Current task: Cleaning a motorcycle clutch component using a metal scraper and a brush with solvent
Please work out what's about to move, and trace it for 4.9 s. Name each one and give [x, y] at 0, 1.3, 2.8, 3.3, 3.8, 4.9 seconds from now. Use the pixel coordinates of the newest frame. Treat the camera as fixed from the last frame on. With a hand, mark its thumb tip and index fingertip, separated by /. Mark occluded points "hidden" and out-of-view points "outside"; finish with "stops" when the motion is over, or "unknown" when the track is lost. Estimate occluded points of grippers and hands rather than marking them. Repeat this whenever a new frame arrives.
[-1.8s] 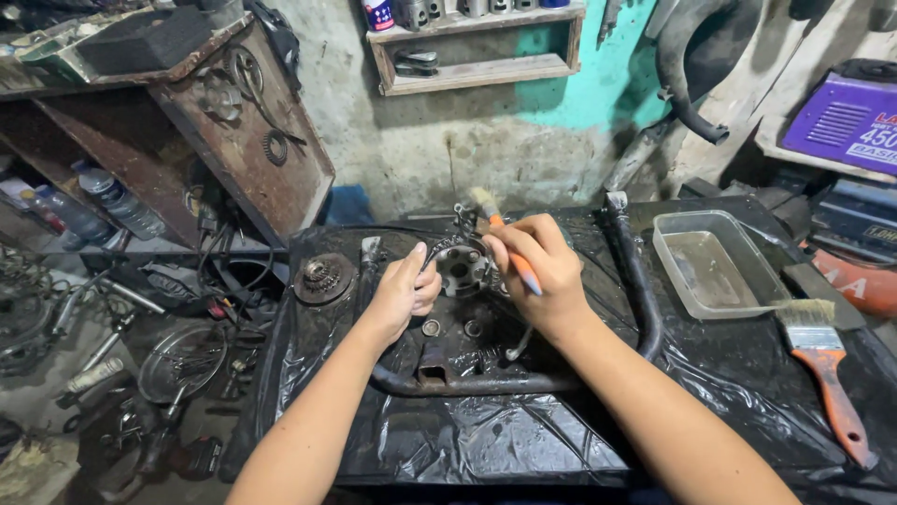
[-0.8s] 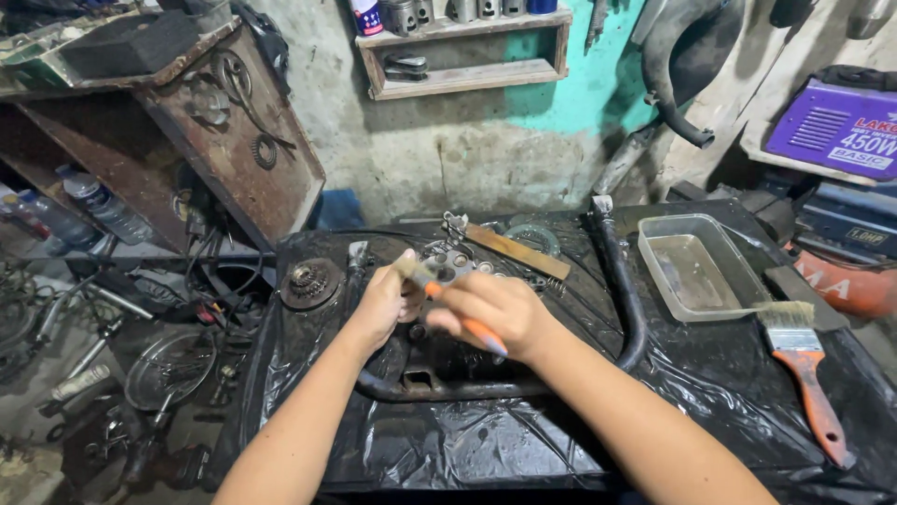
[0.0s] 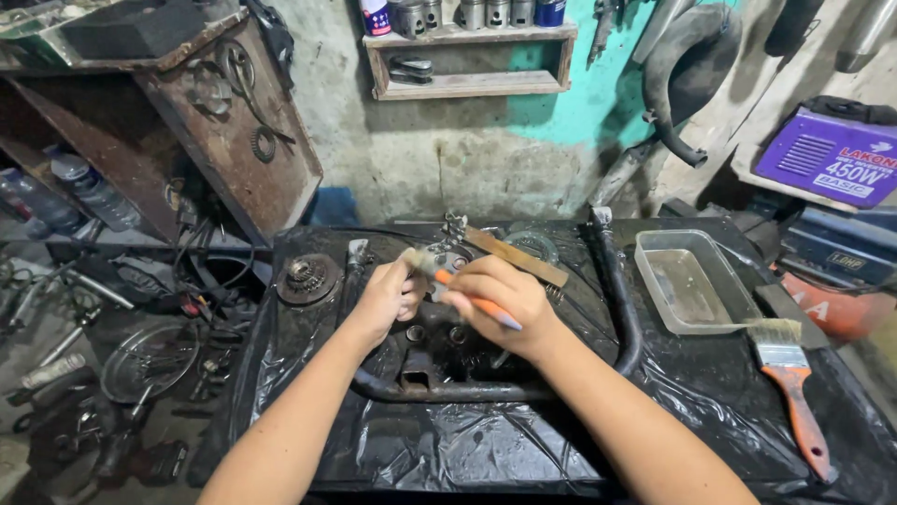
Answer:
small orange-handled paintbrush: [461, 289] [487, 271] [475, 254] [471, 277] [453, 290] [479, 249]
black metal shaft with lever: [422, 278] [421, 244] [417, 263] [413, 269] [414, 247] [417, 262]
left hand: [414, 256]/[403, 286] [414, 254]/[425, 278] [410, 249]/[398, 304] [410, 254]/[436, 275] [406, 252]/[436, 241] [413, 256]/[438, 256]
right hand: [447, 292]/[448, 289] [472, 266]/[471, 266] [466, 268]/[466, 251] [463, 290]/[458, 276] [440, 293]/[438, 290] [474, 255]/[469, 247]

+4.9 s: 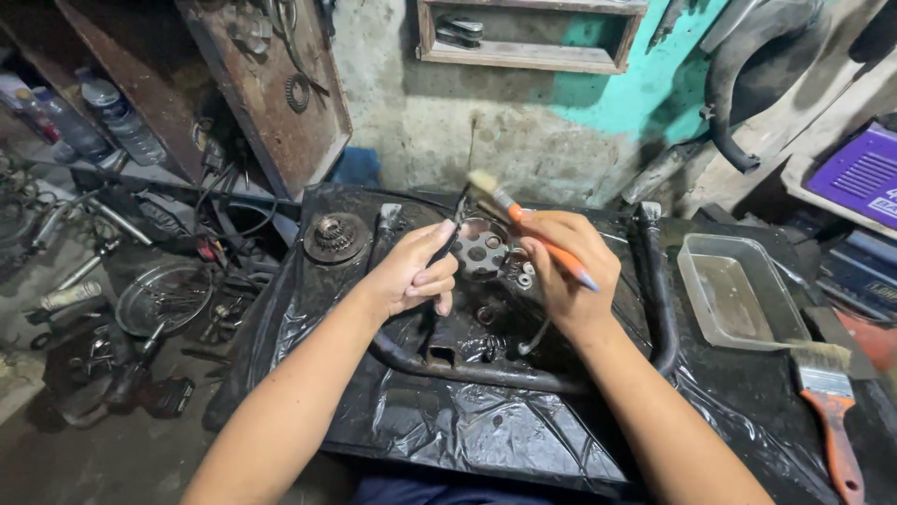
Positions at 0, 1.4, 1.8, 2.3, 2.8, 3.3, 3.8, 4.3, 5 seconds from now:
small orange-handled paintbrush: [531, 229] [541, 225] [514, 245] [521, 240] [518, 241] [532, 234] [536, 238] [510, 268] [537, 237]
black metal shaft with lever: [454, 234] [460, 236] [447, 244] [451, 242] [445, 249] [456, 242] [459, 244] [458, 251] [464, 251]
left hand: [452, 227]/[477, 230] [462, 231]/[449, 270] [453, 224]/[444, 264] [457, 230]/[449, 269] [444, 219]/[454, 272] [456, 228]/[453, 274] [461, 233]/[454, 275] [464, 243]/[457, 280] [467, 243]/[459, 287]
right hand: [526, 234]/[520, 225] [533, 224]/[527, 223] [504, 251]/[498, 244] [510, 247]/[503, 240] [510, 248]/[506, 248] [526, 236]/[519, 236] [533, 238]/[524, 244] [498, 272]/[498, 274] [530, 241]/[525, 240]

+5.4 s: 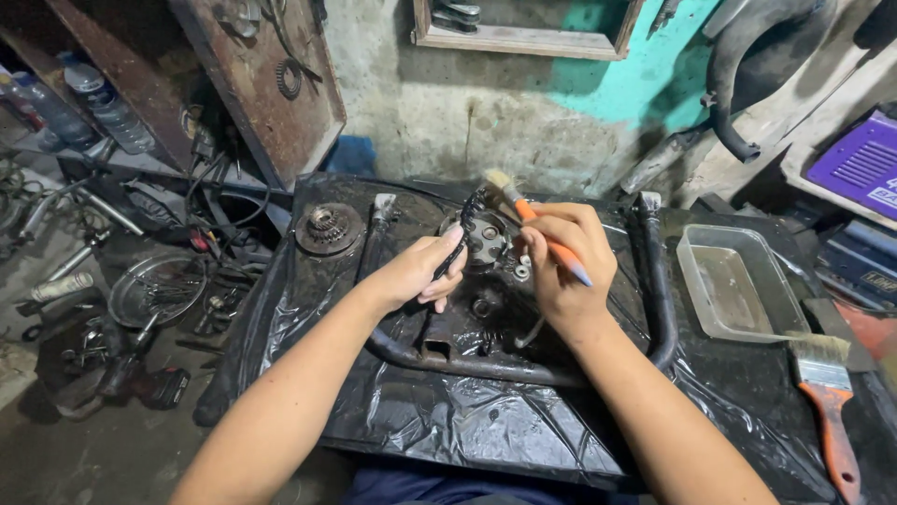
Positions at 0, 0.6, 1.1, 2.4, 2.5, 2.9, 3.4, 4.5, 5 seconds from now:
small orange-handled paintbrush: [537, 226] [503, 256] [522, 245] [599, 223] [593, 225] [607, 215] [736, 229] [748, 186] [481, 214]
black metal shaft with lever: [461, 238] [461, 233] [469, 238] [529, 259] [530, 262] [560, 260] stops
round metal clutch hub with gear: [328, 229] [328, 229] [328, 229] [328, 229] [328, 229] [328, 225] [333, 227] [423, 222] [433, 246]
left hand: [460, 227]/[454, 275] [453, 224]/[458, 265] [459, 228]/[469, 273] [462, 249]/[471, 227] [448, 223]/[447, 172] [369, 228]/[334, 203] [360, 246]/[332, 193] [394, 186]/[449, 192] [405, 184]/[454, 202]
right hand: [527, 231]/[524, 230] [492, 258]/[491, 264] [516, 247]/[510, 252] [566, 222]/[576, 246] [564, 229]/[576, 255] [588, 222]/[600, 230] [768, 160]/[779, 218] [720, 172]/[749, 164] [451, 229]/[464, 209]

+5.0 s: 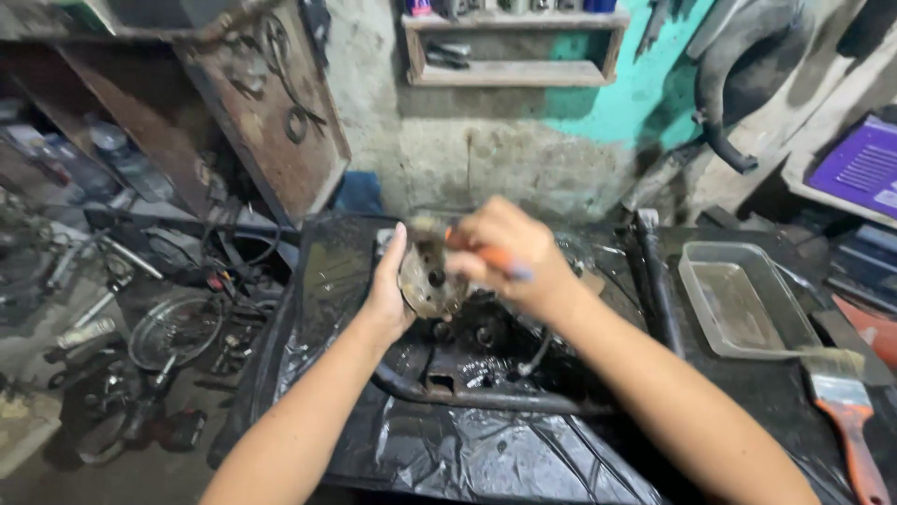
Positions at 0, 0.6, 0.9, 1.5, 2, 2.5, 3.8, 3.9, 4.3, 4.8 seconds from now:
small orange-handled paintbrush: [471, 247] [461, 319] [496, 253] [495, 260] [489, 259] [485, 277] [496, 259] [494, 258] [493, 252] [489, 262]
round metal clutch hub with gear: [432, 278] [409, 257] [418, 263] [426, 269] [426, 271] [414, 262] [424, 273] [423, 271] [404, 252] [414, 264]
left hand: [402, 219]/[451, 233] [373, 217]/[422, 217] [390, 218]/[430, 224] [415, 227]/[427, 240] [411, 229]/[425, 241] [386, 220]/[428, 223] [411, 232]/[432, 230] [407, 233]/[430, 226] [408, 233]/[408, 215] [413, 242]/[423, 223]
right hand: [443, 264]/[456, 243] [432, 318]/[427, 301] [466, 243]/[465, 232] [463, 249]/[461, 236] [460, 249]/[455, 236] [453, 262]/[447, 256] [463, 247]/[455, 232] [464, 246]/[454, 234] [464, 244]/[457, 241] [455, 261]/[448, 253]

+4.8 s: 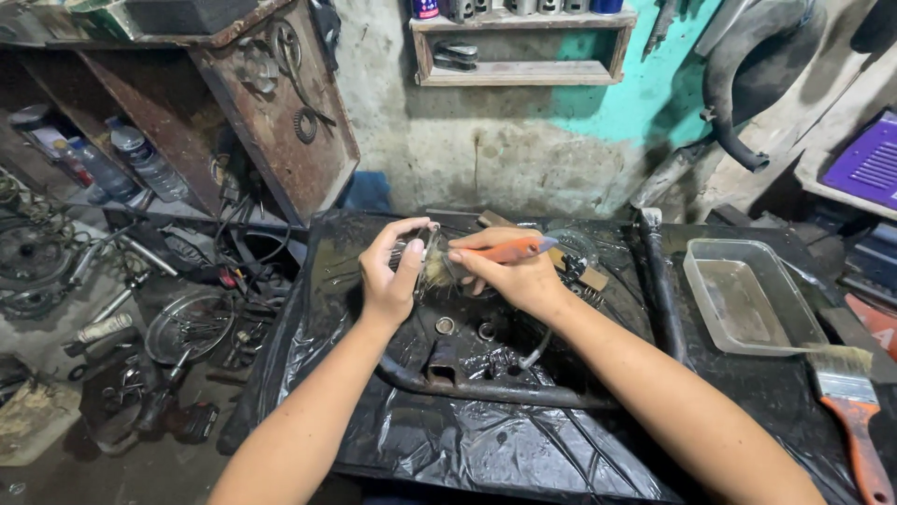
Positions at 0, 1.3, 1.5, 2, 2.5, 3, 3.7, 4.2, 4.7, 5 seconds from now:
small orange-handled paintbrush: [488, 255] [464, 279] [495, 243] [508, 232] [588, 297] stops
round metal clutch hub with gear: [416, 258] [425, 265] [421, 263] [419, 264] [423, 265] [424, 265] [428, 267] [432, 277] [441, 302] [449, 299]
wooden wire brush: [548, 252] [548, 252] [548, 252] [548, 252] [548, 252] [533, 237] [552, 154] [460, 237] [480, 234] [467, 248]
left hand: [416, 237]/[426, 220] [414, 222]/[437, 237] [398, 219]/[419, 236] [395, 221]/[434, 225] [396, 222]/[439, 224] [399, 224]/[441, 225] [415, 224]/[443, 227] [423, 230]/[460, 237] [451, 290]/[442, 252] [437, 242]/[462, 269]
right hand: [457, 256]/[450, 249] [433, 297]/[427, 279] [473, 233]/[469, 233] [486, 229]/[489, 224] [576, 244]/[569, 233] [533, 255]/[553, 230] [585, 148]/[556, 143] [486, 229]/[475, 233] [431, 271]/[471, 246] [470, 244]/[495, 239]

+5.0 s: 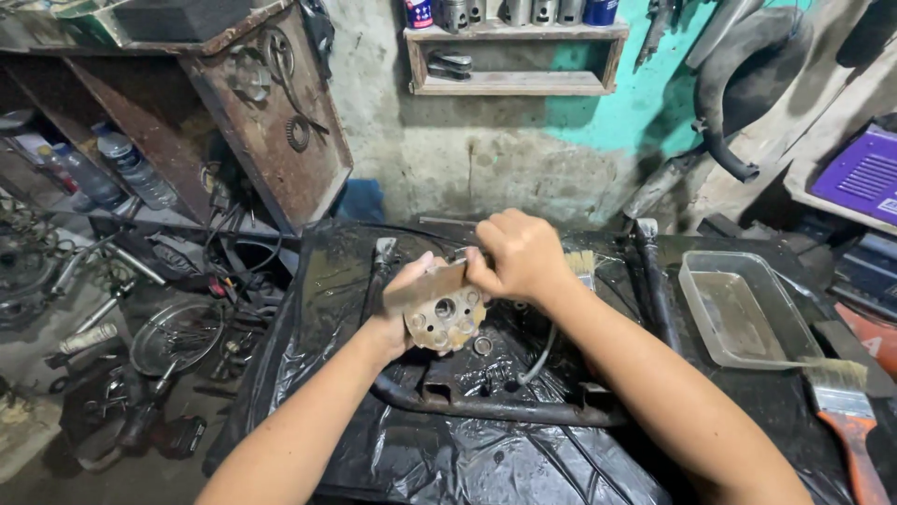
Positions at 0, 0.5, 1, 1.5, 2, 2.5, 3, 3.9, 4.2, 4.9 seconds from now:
round metal clutch hub with gear: [444, 310] [453, 313] [493, 282] [519, 274] [522, 295] [512, 284] [502, 278] [475, 259] [488, 264] [500, 275]
wooden wire brush: [467, 271] [475, 279] [532, 243] [548, 256] [542, 280] [551, 262] [551, 263] [506, 303] [546, 272] [502, 289]
left hand: [432, 252]/[458, 279] [436, 250]/[449, 276] [481, 214]/[520, 241] [491, 217]/[536, 240] [489, 233]/[520, 250] [483, 235]/[518, 250] [466, 232]/[514, 235] [435, 223]/[472, 222] [452, 225]/[487, 221] [473, 234]/[509, 246]
right hand: [466, 255]/[491, 249] [458, 272]/[495, 249] [518, 212]/[554, 203] [565, 197]/[588, 203] [545, 210]/[569, 218] [552, 202]/[578, 209] [549, 203]/[572, 211] [511, 236]/[535, 239] [557, 221]/[575, 227] [532, 231]/[546, 240]

